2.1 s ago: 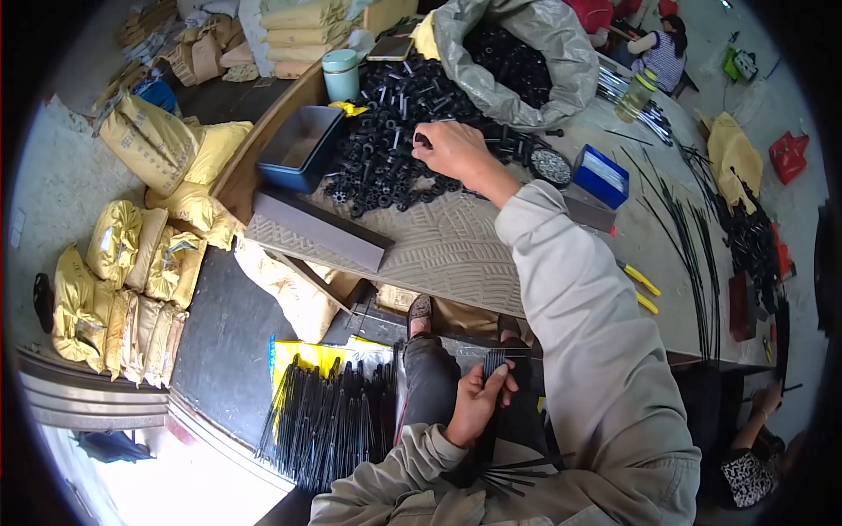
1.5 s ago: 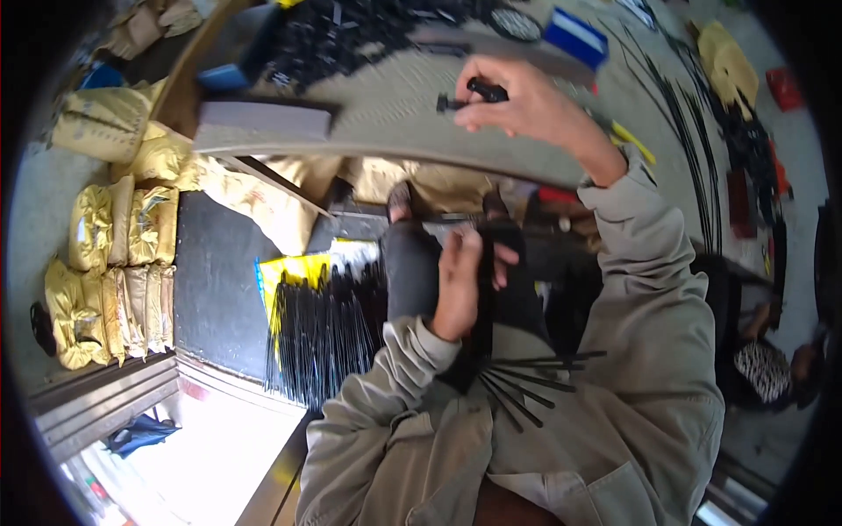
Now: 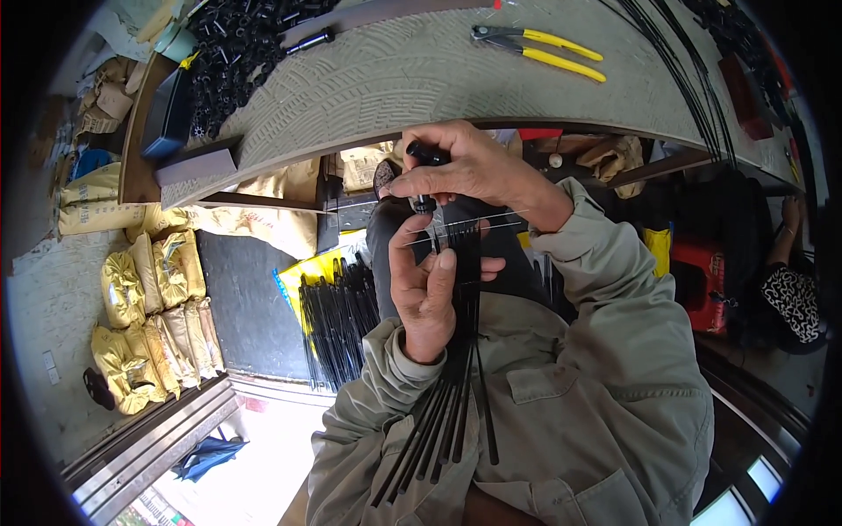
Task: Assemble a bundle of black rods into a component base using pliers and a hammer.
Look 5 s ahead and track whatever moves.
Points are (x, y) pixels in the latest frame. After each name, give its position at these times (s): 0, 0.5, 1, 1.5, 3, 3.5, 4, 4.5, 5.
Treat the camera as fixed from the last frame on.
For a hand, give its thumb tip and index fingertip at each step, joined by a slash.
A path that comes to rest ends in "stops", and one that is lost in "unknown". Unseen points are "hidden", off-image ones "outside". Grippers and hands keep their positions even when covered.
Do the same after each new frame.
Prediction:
bundle of black rods: (459, 345) (459, 344) (453, 336) (446, 328) (442, 328) (442, 324) (443, 344) (436, 340) (437, 339)
long black plastic sleeve: (426, 154) (423, 155) (419, 162) (501, 151) (445, 253) (441, 244) (490, 151) (406, 195) (402, 202)
short black plastic hub: (422, 203) (421, 204) (420, 214) (400, 209) (375, 229) (373, 229) (426, 220) hidden hidden
left hand: (446, 251)/(426, 215) (445, 250)/(424, 217) (435, 240)/(421, 215) (418, 239)/(404, 213) (381, 252)/(385, 234) (374, 256)/(377, 231) (421, 249)/(418, 221) (431, 255)/(422, 233) (428, 255)/(418, 223)
right hand: (398, 191)/(418, 179) (384, 191)/(427, 181) (381, 208)/(425, 186) (448, 154)/(449, 162) (408, 255)/(408, 241) (404, 266)/(406, 257) (530, 101)/(499, 101) (401, 211)/(362, 159) (403, 218)/(361, 171)

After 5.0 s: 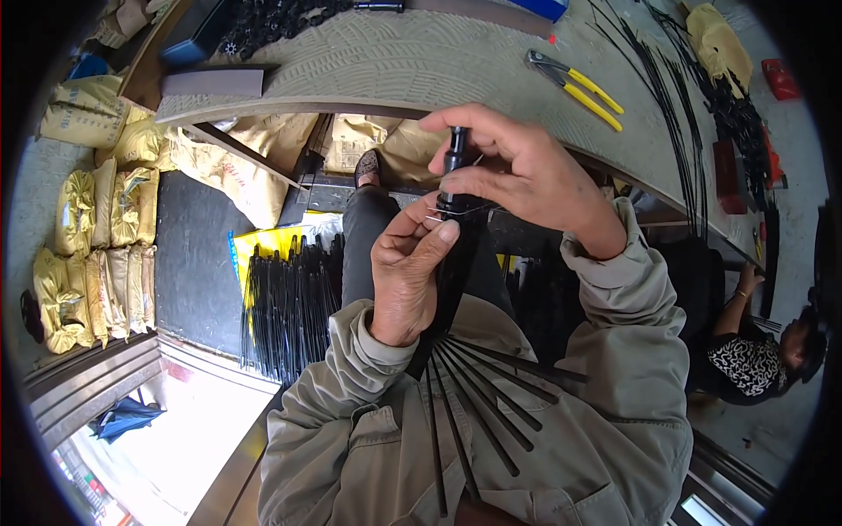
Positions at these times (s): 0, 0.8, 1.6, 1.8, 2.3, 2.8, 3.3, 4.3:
bundle of black rods: (442, 316) (441, 306) (442, 301) (429, 289) (311, 255) (287, 270) (284, 271) (283, 280)
long black plastic sleeve: (455, 168) (381, 174) (357, 180) (371, 186) (321, 207) (281, 227) (275, 234) (277, 248)
left hand: (454, 229)/(449, 198) (384, 226)/(398, 195) (369, 231)/(378, 183) (339, 253)/(377, 197) (359, 254)/(331, 214) (306, 269)/(293, 236) (297, 260)/(296, 234) (287, 283)/(308, 241)
right hand: (451, 185)/(425, 128) (417, 230)/(429, 193) (397, 240)/(389, 234) (404, 258)/(397, 251) (371, 259)/(373, 234) (337, 265)/(341, 246) (328, 265)/(332, 247) (338, 286)/(341, 273)

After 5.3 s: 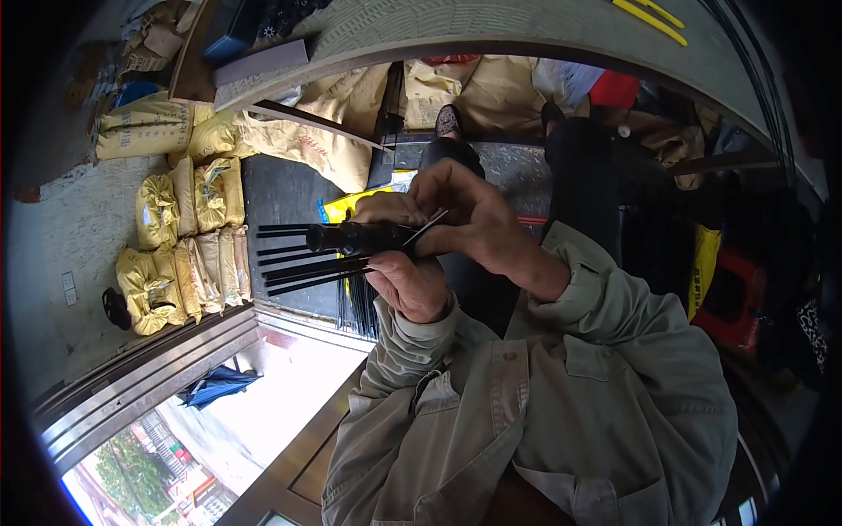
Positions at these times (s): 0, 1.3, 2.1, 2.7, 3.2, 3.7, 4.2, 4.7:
bundle of black rods: (353, 259) (458, 252) (422, 214) (431, 244) (424, 221) (424, 204) (432, 191) (446, 273)
long black plastic sleeve: (353, 238) (478, 239) (451, 210) (454, 241) (447, 219) (445, 199) (455, 189) (478, 259)
yellow-handled pliers: (634, 9) (634, 9) (648, 48) (554, 220) (549, 160) (546, 185) (544, 184) (590, 261)
left hand: (375, 267)/(405, 216) (512, 233)/(500, 219) (498, 213)/(485, 208) (477, 239)/(469, 232) (478, 223)/(461, 205) (470, 207)/(456, 196) (475, 210)/(461, 199) (517, 269)/(509, 208)
right hand: (419, 252)/(422, 204) (520, 208)/(518, 179) (638, 75)/(630, 74) (601, 204)/(587, 178) (547, 114)/(542, 101) (552, 149)/(550, 144) (556, 154)/(554, 151) (627, 284)/(589, 241)

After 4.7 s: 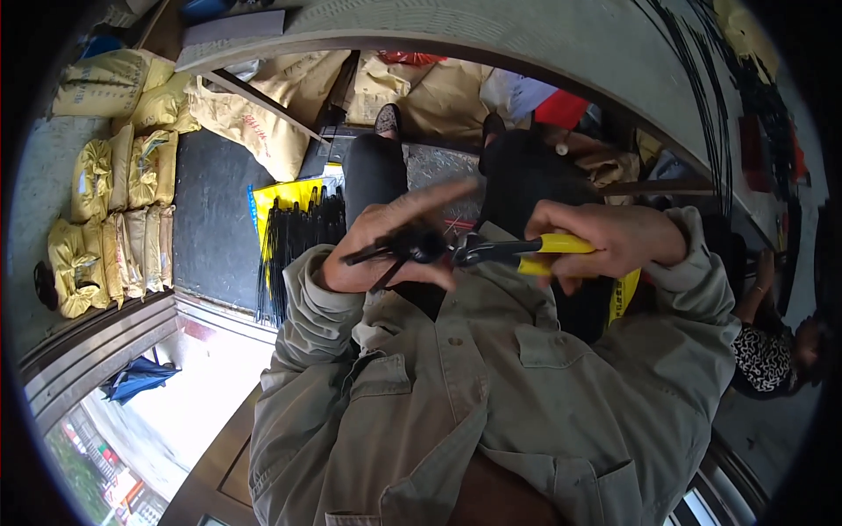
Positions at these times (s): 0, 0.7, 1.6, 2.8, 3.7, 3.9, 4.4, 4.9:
bundle of black rods: (389, 256) (369, 245) (358, 231) (322, 241) (302, 231) (302, 229) (312, 259) (310, 232)
long black plastic sleeve: (421, 245) (402, 234) (390, 213) (343, 221) (329, 208) (327, 206) (349, 245) (346, 213)
yellow-handled pliers: (529, 254) (551, 221) (489, 207) (489, 130) (511, 161) (502, 170) (496, 243) (475, 208)
left hand: (458, 257)/(456, 199) (453, 288)/(457, 218) (453, 258)/(428, 184) (414, 214)/(348, 128) (396, 206)/(342, 124) (392, 205)/(343, 127) (419, 285)/(423, 193) (407, 246)/(407, 189)
right hand: (560, 280)/(526, 239) (538, 271)/(524, 201) (498, 225)/(495, 207) (409, 228)/(419, 171) (476, 163)/(464, 135) (464, 185)/(461, 156) (501, 270)/(480, 207) (515, 261)/(485, 212)

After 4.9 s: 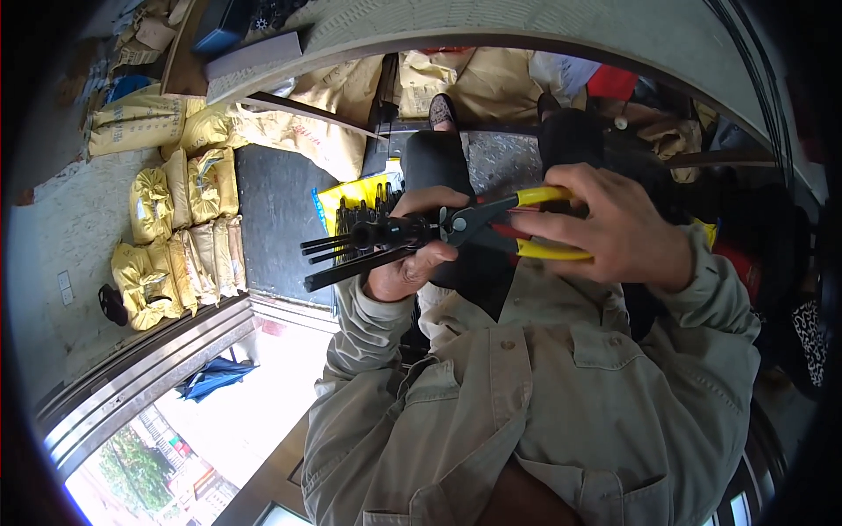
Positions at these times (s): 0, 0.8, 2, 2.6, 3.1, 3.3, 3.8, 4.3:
bundle of black rods: (358, 256) (377, 185) (357, 201) (404, 177) (388, 168) (367, 184) (383, 218) (429, 289)
long black plastic sleeve: (391, 233) (417, 156) (375, 159) (428, 151) (408, 147) (396, 166) (429, 173) (475, 237)
yellow-handled pliers: (516, 224) (538, 206) (506, 188) outside outside outside (584, 56) (620, 182)
left hand: (454, 263)/(452, 198) (373, 196)/(458, 160) (357, 204)/(419, 162) (408, 150)/(454, 129) (387, 152)/(440, 131) (370, 175)/(421, 138) (426, 205)/(491, 169) (477, 282)/(492, 210)
right hand: (572, 262)/(535, 215) (581, 260)/(562, 239) (521, 217)/(514, 190) outside outside outside (512, 164)/(513, 162) (505, 276)/(513, 237)

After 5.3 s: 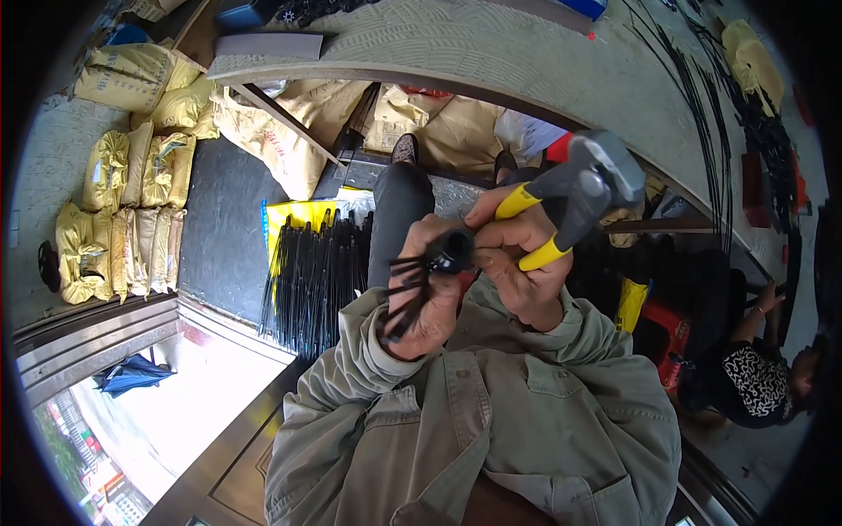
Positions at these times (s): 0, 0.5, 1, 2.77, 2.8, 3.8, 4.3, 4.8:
bundle of black rods: (413, 283) (345, 246) (358, 246) (387, 221) (374, 216) hidden hidden hidden
long black plastic sleeve: (453, 251) (374, 217) (392, 219) (400, 206) (387, 200) hidden hidden hidden
yellow-handled pliers: (563, 200) (520, 234) (509, 218) (577, 65) (578, 63) (588, 64) stops
bent metal wire: hidden hidden hidden hidden hidden (474, 140) (434, 176) (427, 156)
left hand: (457, 272)/(458, 229) (394, 239)/(420, 208) (391, 246)/(430, 211) (399, 223)/(405, 179) (386, 216)/(397, 174) (485, 164)/(469, 126) (446, 203)/(459, 178) (435, 165)/(439, 161)
right hand: (470, 260)/(476, 246) (536, 231)/(534, 215) (546, 206)/(538, 186) (574, 102)/(580, 75) (573, 98)/(581, 69) (476, 163)/(474, 150) (476, 165)/(469, 150) outside

